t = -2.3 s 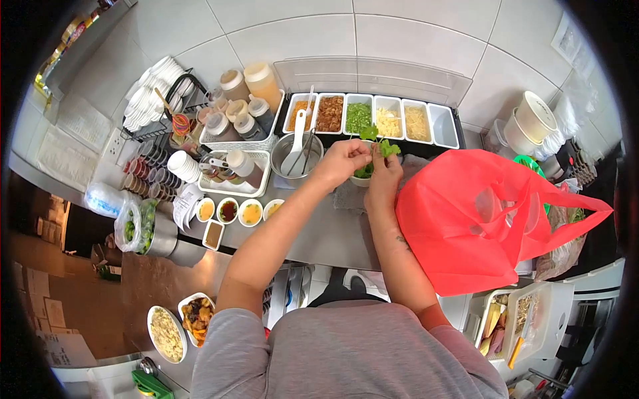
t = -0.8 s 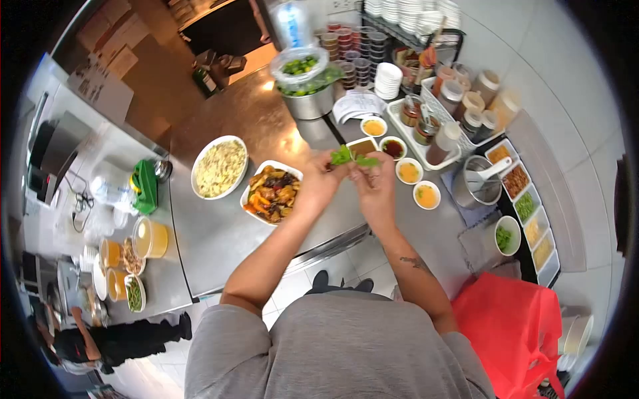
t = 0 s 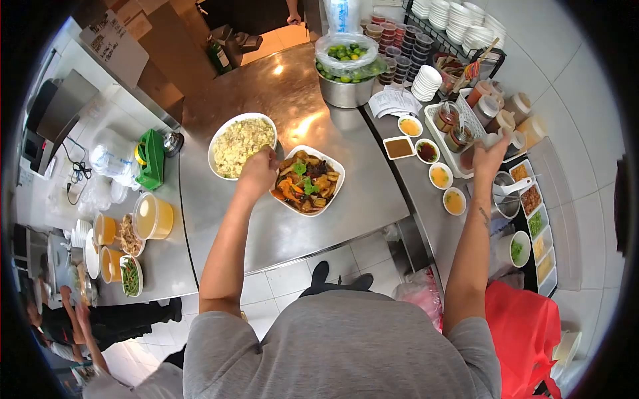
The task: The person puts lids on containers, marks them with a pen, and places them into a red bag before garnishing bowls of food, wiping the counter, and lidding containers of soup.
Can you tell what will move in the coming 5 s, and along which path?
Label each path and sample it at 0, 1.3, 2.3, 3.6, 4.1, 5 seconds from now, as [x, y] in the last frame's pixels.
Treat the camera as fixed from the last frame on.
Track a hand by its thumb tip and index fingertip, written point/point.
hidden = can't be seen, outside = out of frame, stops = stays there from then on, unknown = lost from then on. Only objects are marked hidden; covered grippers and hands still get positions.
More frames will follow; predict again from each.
squeeze bottle of brown sauce: [479, 152] [242, 176] [158, 305] [193, 215] [477, 154] [477, 155]
white bowl of green beans: [131, 276] [131, 276] [131, 276] [211, 241] [229, 216] [229, 216]
left hand: [276, 162]/[272, 157] [246, 191]/[258, 172] [160, 312]/[145, 291] [198, 251]/[183, 201] [484, 166]/[484, 140] [135, 258]/[139, 257]
right hand: [479, 138]/[503, 128] [372, 186]/[381, 169] [210, 275]/[210, 271] [225, 247]/[226, 224] [326, 268]/[325, 252] [239, 210]/[237, 195]

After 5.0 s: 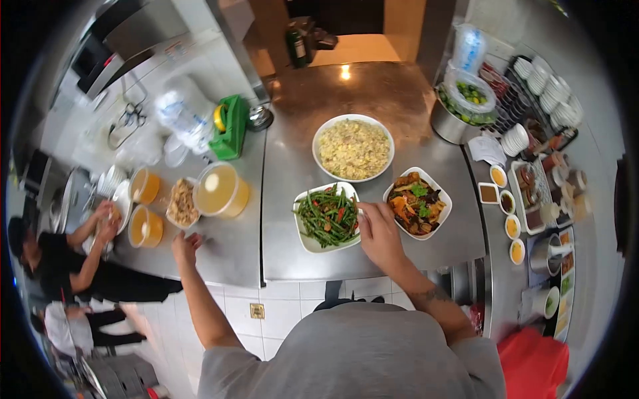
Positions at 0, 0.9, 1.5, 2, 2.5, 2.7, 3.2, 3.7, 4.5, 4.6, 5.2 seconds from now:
round bowl of fried rice: [353, 148] [368, 126] [378, 112] stops
square bowl of stir-fried vegetables: [416, 203] [416, 203] [416, 203] [418, 204] [409, 188] stops
white bowl of fried meat: [183, 202] [183, 202] [297, 133] [299, 123] stops
grey wiping cloth: [527, 304] [527, 304] [527, 304] [527, 304] [527, 304] [527, 304] [527, 304] [527, 304] [552, 333] [554, 336] [358, 301]
left hand: [182, 230]/[185, 229] [165, 196]/[165, 187] [281, 148]/[286, 146] [287, 180]/[292, 189] [277, 213]/[286, 199] [290, 212]/[293, 203] [331, 219]/[335, 217] [459, 290]/[468, 288] [553, 342]/[552, 335] [567, 335]/[565, 332] [387, 276]/[377, 253]
right hand: [363, 218]/[366, 201] [366, 156]/[370, 151] [398, 165]/[413, 140] [455, 218]/[459, 218] [427, 224]/[437, 216] [368, 236]/[370, 227] [401, 234]/[406, 225] [527, 318]/[539, 320] [506, 333]/[522, 331] [508, 333]/[523, 332] [447, 278]/[445, 270]

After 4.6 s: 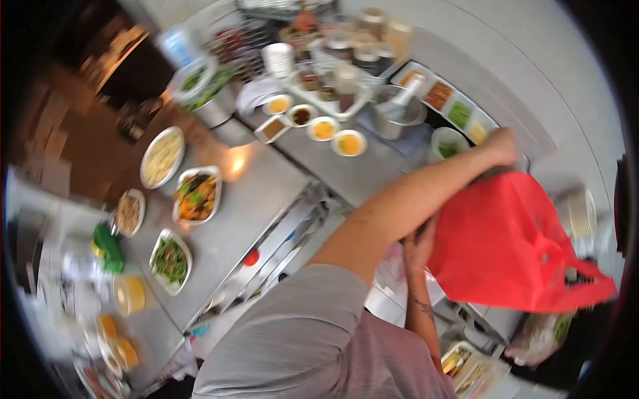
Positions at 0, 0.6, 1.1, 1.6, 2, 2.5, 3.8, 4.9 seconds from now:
white bowl of green beans: [171, 261] [171, 261] [171, 261] [171, 261] [170, 264] [165, 259] [151, 233] [151, 233]
square bowl of stir-fried vegetables: [197, 196] [197, 196] [197, 196] [197, 196] [197, 196] [197, 196] [182, 191] [178, 192]
grey wiping cloth: [496, 172] [186, 310] [145, 316] [153, 319] [143, 283] [154, 288] [178, 244] [164, 305]
left hand: [512, 157]/[507, 155] [150, 287]/[153, 274] [149, 275]/[145, 272] [142, 292]/[137, 286] [139, 279]/[133, 267] [145, 287]/[140, 274] [167, 240]/[161, 229] [172, 311]/[166, 303]
right hand: [414, 223]/[436, 205] [242, 244]/[236, 238] [147, 255]/[147, 252] [167, 246]/[162, 234] [179, 262]/[176, 249] [176, 260]/[172, 251] [189, 203]/[197, 200] [173, 305]/[171, 300]

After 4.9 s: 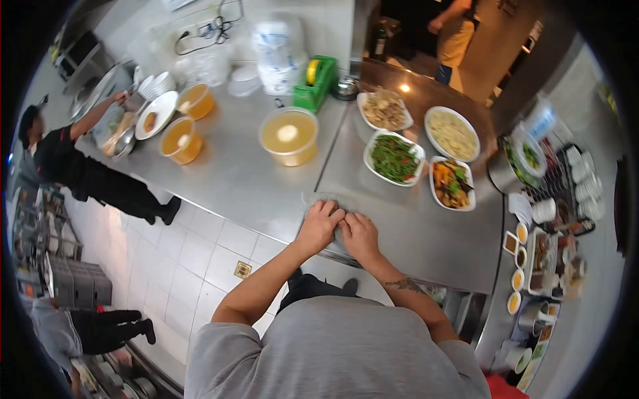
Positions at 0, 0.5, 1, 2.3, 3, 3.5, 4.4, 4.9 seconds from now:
grey wiping cloth: [332, 211] [234, 169] [204, 159] [226, 165] stops
clear round plastic lid: hidden hidden hidden hidden hidden hidden [220, 105] [290, 125]
clear round plastic lid: hidden hidden hidden hidden [136, 26] [158, 51] [219, 92] [196, 100]
left hand: [331, 225]/[340, 216] [216, 151]/[223, 149] [241, 86]/[241, 86] [134, 39]/[136, 37] [120, 36]/[119, 35] [133, 60]/[134, 55] [197, 87]/[199, 83] [173, 117]/[175, 110]
right hand: [341, 225]/[346, 220] [322, 131]/[327, 125] [214, 160]/[214, 148] [182, 109]/[186, 105] [133, 61]/[137, 60] [133, 56]/[136, 59] [220, 101]/[222, 103] [307, 113]/[312, 111]

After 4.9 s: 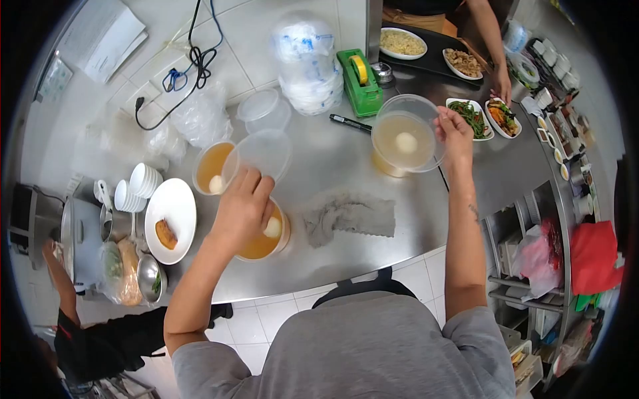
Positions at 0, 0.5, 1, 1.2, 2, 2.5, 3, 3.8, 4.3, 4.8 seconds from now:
grey wiping cloth: [349, 218] [349, 218] [349, 218] [349, 218] [349, 218] [349, 218] [349, 218] [302, 211] [366, 214] [366, 214]
clear round plastic lid: [257, 163] [254, 210] [254, 213] [254, 213] [255, 215] [252, 225] stops
left hand: [264, 202]/[269, 189] [288, 235]/[283, 219] [377, 128]/[380, 112] [378, 130]/[380, 112] [254, 184]/[241, 186] [219, 228]/[218, 217] [225, 231]/[220, 214] [74, 164]/[73, 158] [71, 159]/[73, 153] [62, 152]/[59, 147]
right hand: [441, 114]/[437, 110] [415, 109]/[409, 108] [408, 113]/[403, 111] [412, 115]/[406, 109] [379, 141]/[375, 125] [248, 191]/[246, 191] [253, 216]/[247, 193] [318, 184]/[317, 176] [180, 150]/[172, 147] [149, 149]/[143, 149]

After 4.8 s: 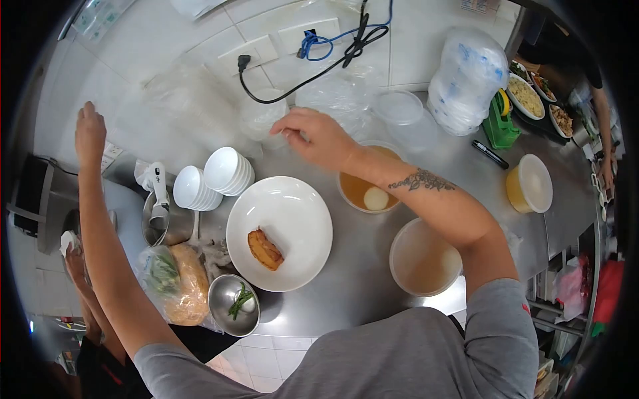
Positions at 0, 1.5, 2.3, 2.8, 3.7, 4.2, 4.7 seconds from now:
clear round plastic lid: [115, 108] [374, 178] [381, 178] stops
left hand: [98, 112]/[94, 105] [347, 171]/[349, 148] [511, 128]/[503, 133] [552, 182]/[550, 183] [561, 228]/[558, 230] [557, 226]/[553, 227] [553, 230]/[549, 232]
right hand: [292, 133]/[280, 130] [397, 159]/[387, 142] [524, 177]/[523, 161] [527, 122]/[516, 134] [511, 134]/[505, 128] stops

